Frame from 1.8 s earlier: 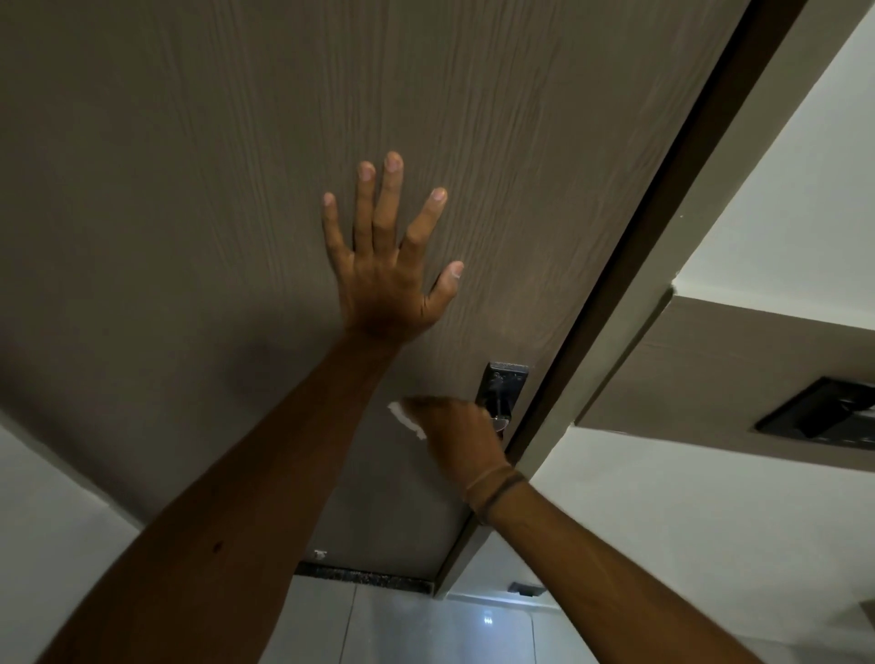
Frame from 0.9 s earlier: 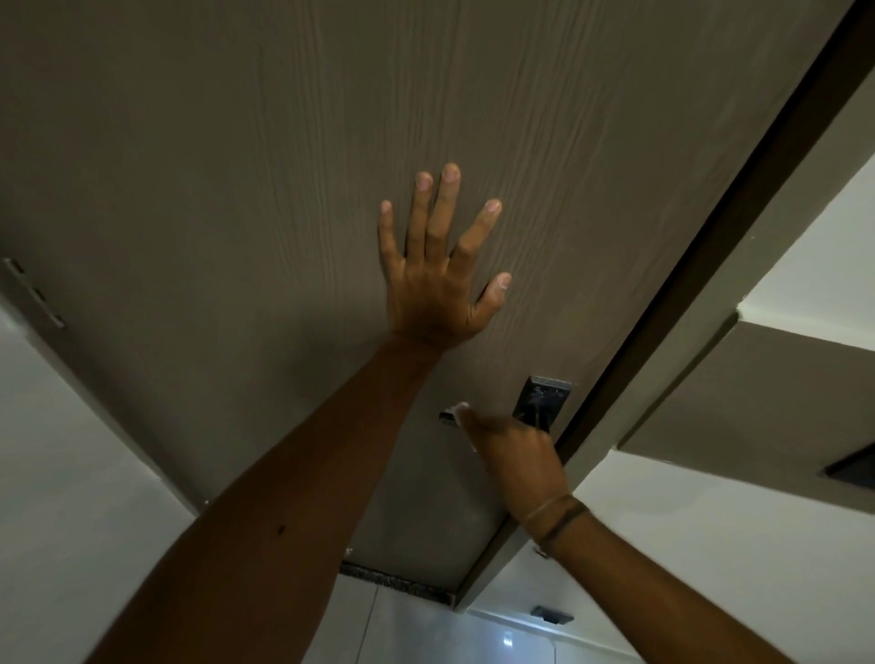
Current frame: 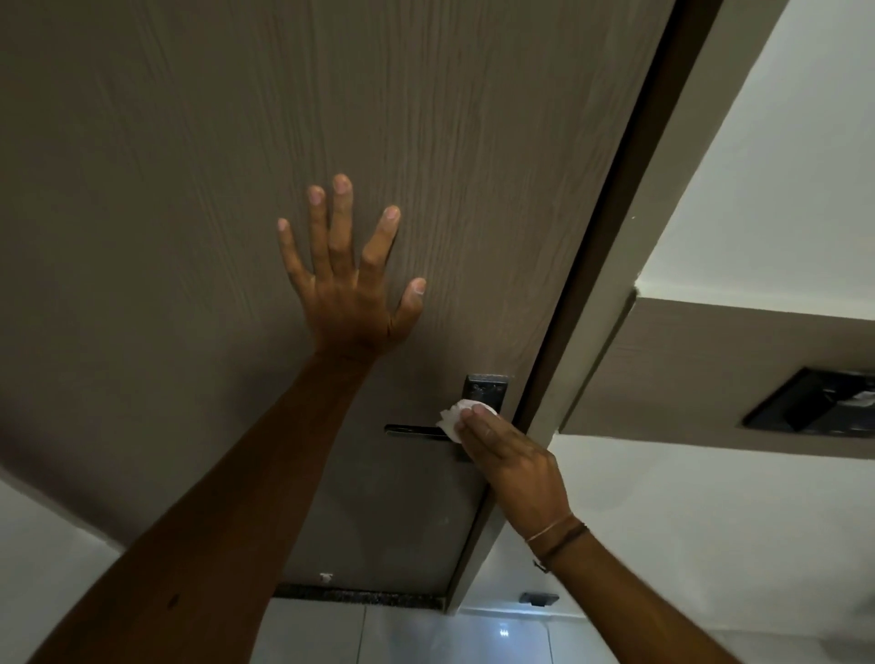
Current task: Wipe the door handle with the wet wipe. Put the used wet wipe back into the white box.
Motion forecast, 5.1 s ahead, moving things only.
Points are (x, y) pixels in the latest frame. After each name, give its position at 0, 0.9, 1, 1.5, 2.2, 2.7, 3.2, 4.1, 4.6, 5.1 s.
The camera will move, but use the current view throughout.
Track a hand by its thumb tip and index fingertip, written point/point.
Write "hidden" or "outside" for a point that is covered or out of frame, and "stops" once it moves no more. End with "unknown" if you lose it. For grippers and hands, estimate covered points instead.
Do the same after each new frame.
white wet wipe: (462, 418) (452, 434) (432, 427) (403, 423) (415, 530) outside outside outside outside outside
left hand: (413, 272)/(378, 207) (414, 271)/(376, 206) (415, 271)/(377, 207) (413, 272)/(377, 206) (397, 385)/(394, 370) outside outside outside outside outside
right hand: (473, 471)/(468, 415) (456, 442)/(449, 434) (443, 448)/(436, 436) (404, 434)/(402, 416) (426, 517)/(406, 522) outside outside outside outside outside

